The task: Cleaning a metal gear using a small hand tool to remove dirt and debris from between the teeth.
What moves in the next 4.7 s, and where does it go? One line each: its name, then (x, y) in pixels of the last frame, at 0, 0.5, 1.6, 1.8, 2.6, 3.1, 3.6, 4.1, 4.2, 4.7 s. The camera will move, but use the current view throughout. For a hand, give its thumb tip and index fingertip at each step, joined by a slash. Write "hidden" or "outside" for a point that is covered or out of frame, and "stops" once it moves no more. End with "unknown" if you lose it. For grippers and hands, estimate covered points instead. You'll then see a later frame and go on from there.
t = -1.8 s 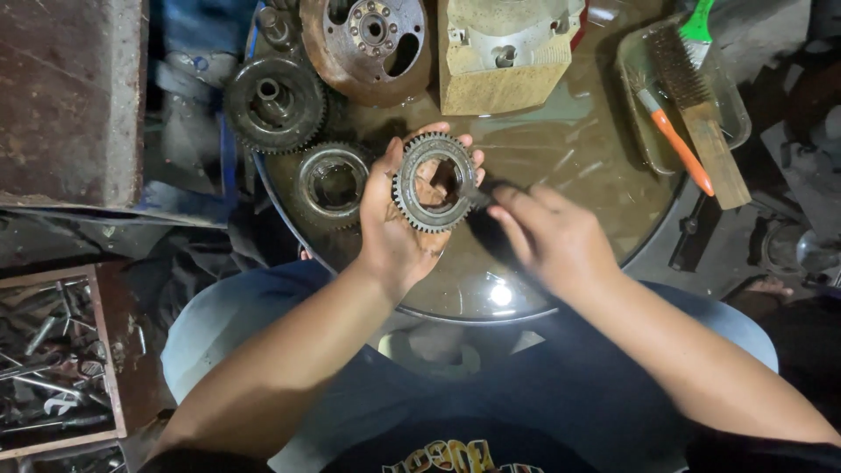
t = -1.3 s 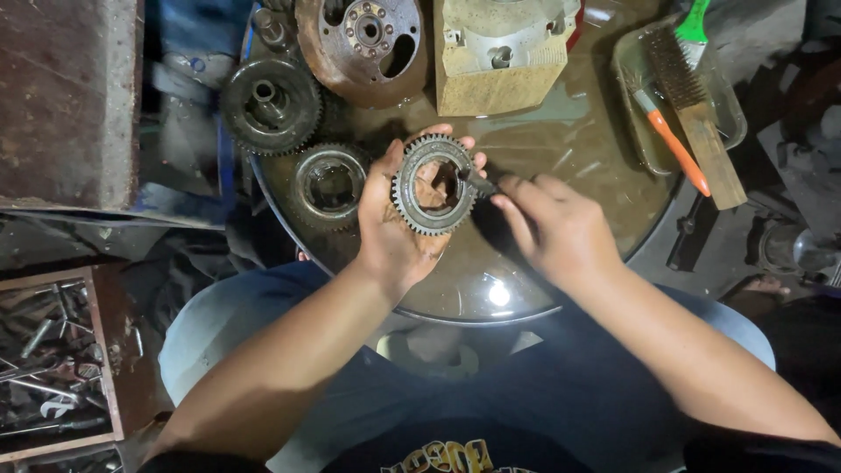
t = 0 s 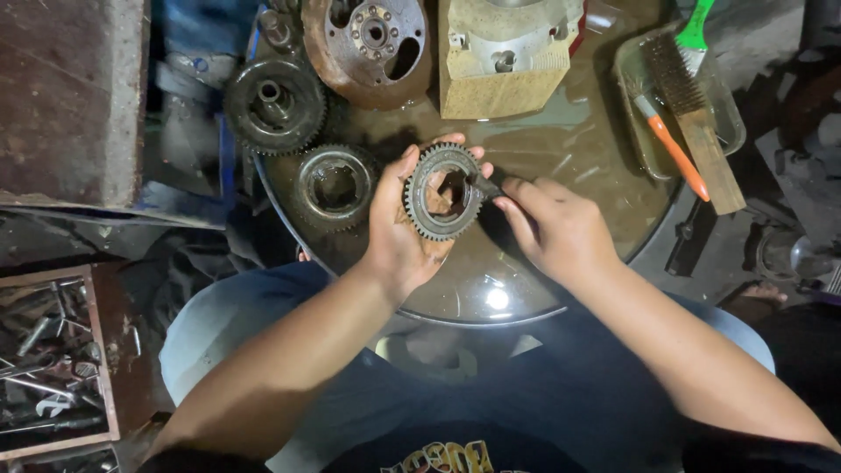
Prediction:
ring-shaped metal gear: (443, 192) (449, 198) (472, 222) (470, 222) (458, 206) (449, 202) (451, 218) (451, 230) (451, 228) (440, 226)
small black-handled wire brush: (494, 192) (471, 228) (494, 220) (471, 251) (466, 250) (470, 246) (470, 252) (461, 258) (473, 249) (474, 241)
left hand: (415, 151)/(457, 139) (422, 157)/(470, 148) (465, 190)/(501, 178) (463, 187)/(496, 177) (446, 176)/(475, 155) (431, 172)/(467, 147) (439, 190)/(472, 166) (445, 206)/(473, 183) (446, 201)/(473, 180) (425, 196)/(456, 179)
right hand: (503, 203)/(499, 192) (479, 241)/(477, 233) (503, 230)/(504, 222) (480, 252)/(476, 246) (481, 256)/(476, 252) (486, 249)/(480, 243) (487, 251)/(494, 254) (481, 255)/(486, 258) (486, 247)/(494, 246) (486, 244)/(501, 243)

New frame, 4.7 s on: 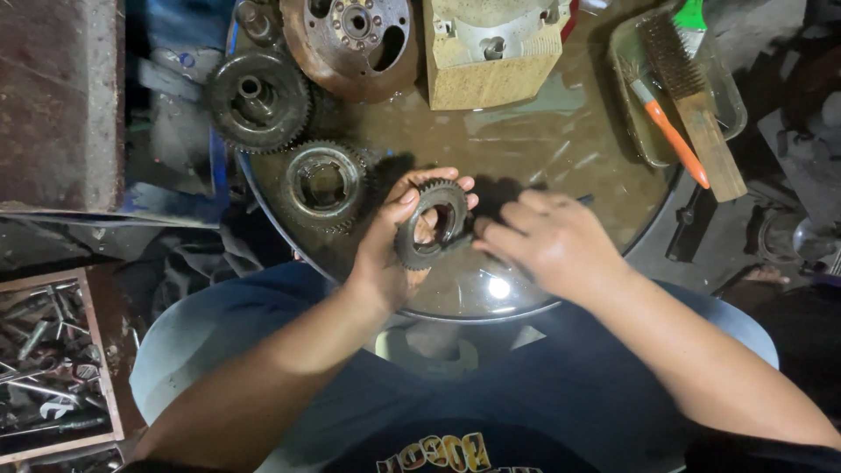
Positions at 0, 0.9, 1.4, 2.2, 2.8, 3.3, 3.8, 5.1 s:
ring-shaped metal gear: (431, 223) (450, 219) (451, 220) (447, 221) (436, 216) (434, 218) (442, 225) (452, 234)
small black-handled wire brush: (467, 238) (459, 254) (461, 250) (461, 247) (468, 236) (480, 225) (486, 227) (476, 242)
left hand: (414, 193)/(447, 174) (441, 200)/(464, 172) (444, 200)/(468, 174) (432, 190)/(466, 172) (412, 178)/(457, 161) (408, 177)/(455, 167) (422, 185)/(468, 175) (443, 201)/(468, 186)
right hand: (479, 241)/(494, 238) (462, 260)/(467, 260) (470, 257)/(470, 251) (471, 253)/(481, 257) (482, 242)/(489, 239) (492, 234)/(504, 228) (496, 236)/(508, 233) (484, 249)/(495, 245)

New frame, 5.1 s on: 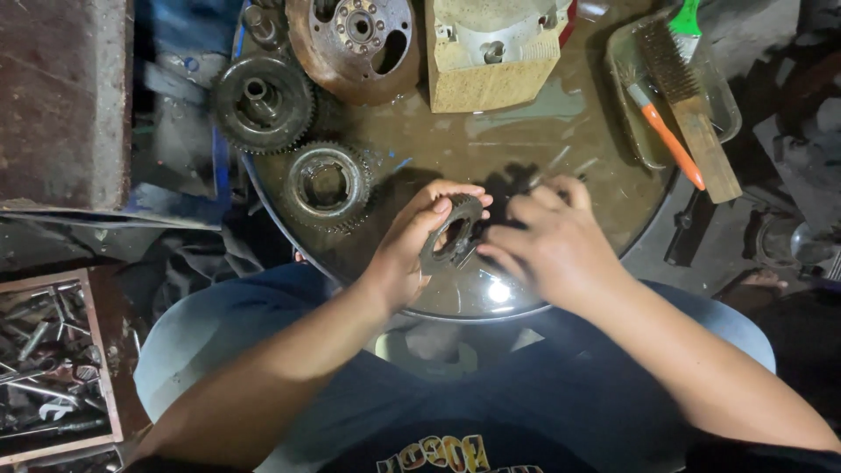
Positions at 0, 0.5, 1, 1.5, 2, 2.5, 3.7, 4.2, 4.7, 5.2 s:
ring-shaped metal gear: (452, 234) (455, 235) (449, 230) (448, 229) (456, 235) (469, 234) (441, 224) (440, 224) (442, 224) (423, 209)
small black-handled wire brush: (476, 242) (477, 241) (484, 226) (494, 214) (500, 209) (484, 242) (481, 232) (476, 232) (474, 235) (498, 214)
left hand: (443, 201)/(469, 188) (446, 202)/(472, 190) (444, 194)/(470, 182) (438, 190)/(469, 178) (447, 197)/(478, 189) (480, 221)/(500, 202) (425, 186)/(459, 175) (424, 186)/(455, 174) (427, 187)/(456, 174) (396, 175)/(438, 152)
right hand: (484, 248)/(494, 245) (487, 244)/(495, 240) (490, 230)/(505, 230) (508, 215)/(518, 215) (508, 216)/(519, 214) (494, 249)/(501, 244) (491, 243)/(497, 240) (484, 242)/(492, 237) (487, 245)/(493, 243) (510, 229)/(509, 218)

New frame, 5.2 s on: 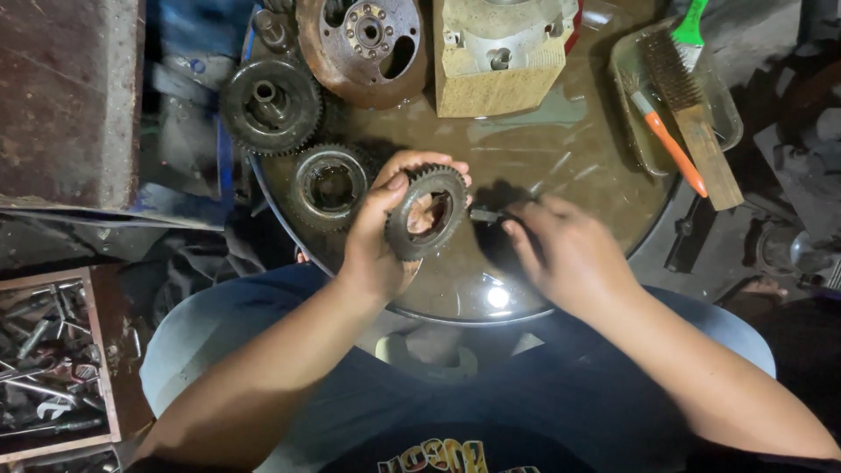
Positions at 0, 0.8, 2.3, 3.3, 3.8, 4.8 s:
ring-shaped metal gear: (427, 212) (429, 218) (422, 209) (438, 221) (442, 223) (449, 224)
small black-handled wire brush: (501, 218) (511, 224) (524, 183) (491, 225) (487, 227) (480, 234)
left hand: (402, 177)/(443, 156) (401, 184)/(450, 163) (400, 169)/(438, 157) (425, 185)/(456, 170) (431, 190)/(462, 173) (441, 192)/(463, 176)
right hand: (512, 232)/(511, 222) (516, 228)/(497, 232) (543, 194)/(536, 186) (501, 234)/(502, 227) (499, 237)/(498, 229) (490, 240)/(497, 239)

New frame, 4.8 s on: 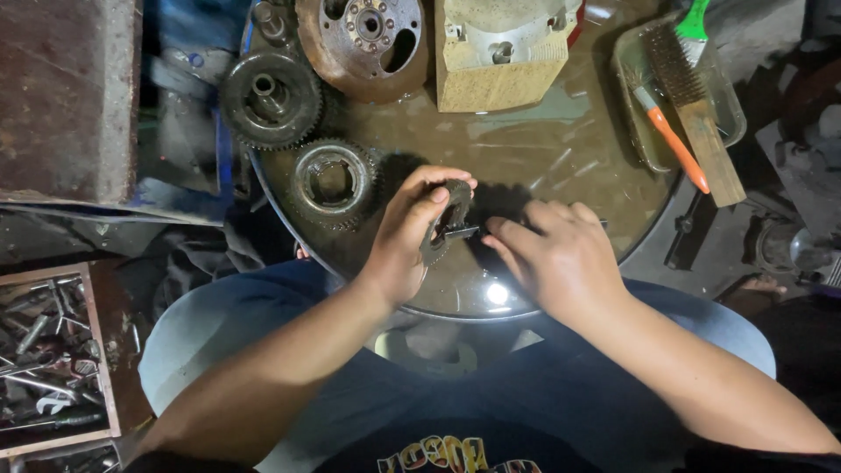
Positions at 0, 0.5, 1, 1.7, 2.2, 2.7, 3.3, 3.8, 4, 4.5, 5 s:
ring-shaped metal gear: (449, 219) (449, 219) (438, 217) (425, 207) (421, 203) (438, 216) (453, 220) stops
small black-handled wire brush: (481, 230) (486, 225) (485, 234) (515, 198) (502, 219) (486, 235) (481, 245) (483, 239) (497, 223) (499, 223) (509, 206)
left hand: (442, 187)/(464, 171) (442, 188)/(466, 173) (424, 184)/(457, 162) (406, 176)/(442, 151) (402, 166)/(435, 148) (426, 179)/(457, 163) (436, 183)/(470, 176) (441, 187)/(474, 178) (441, 186)/(475, 177) (445, 188)/(475, 181) (444, 186)/(469, 177)
right hand: (491, 236)/(498, 235) (497, 234)/(502, 230) (487, 239)/(476, 231) (537, 212)/(514, 199) (511, 230)/(504, 217) (496, 240)/(489, 229) (493, 253)/(486, 243) (495, 247)/(487, 237) (506, 233)/(504, 223) (508, 231)/(505, 218) (516, 216)/(516, 206)

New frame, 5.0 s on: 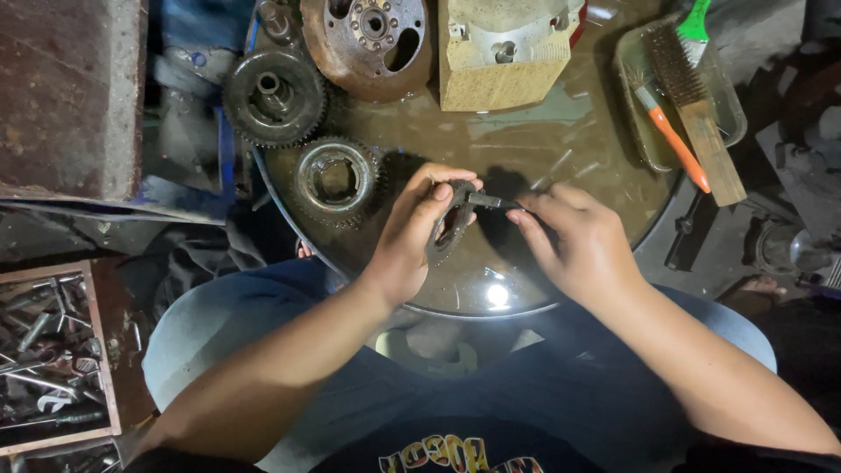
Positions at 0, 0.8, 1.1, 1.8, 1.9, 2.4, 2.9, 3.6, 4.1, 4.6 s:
small black-handled wire brush: (511, 205) (502, 216) (500, 219) (498, 218) (497, 220) (501, 218) (497, 221) (502, 217) (483, 238) (480, 238)
left hand: (447, 184)/(471, 176) (439, 183)/(472, 175) (441, 181)/(471, 174) (443, 181)/(470, 172) (444, 181)/(471, 173) (443, 181)/(470, 170) (443, 187)/(470, 177) (431, 174)/(463, 168) (438, 180)/(475, 178) (447, 188)/(488, 187)
right hand: (518, 215)/(518, 205) (508, 225)/(509, 216) (507, 228)/(508, 218) (503, 227)/(503, 218) (504, 230)/(506, 220) (509, 227)/(506, 217) (505, 231)/(504, 219) (510, 227)/(509, 217) (496, 248)/(492, 237) (496, 252)/(490, 243)

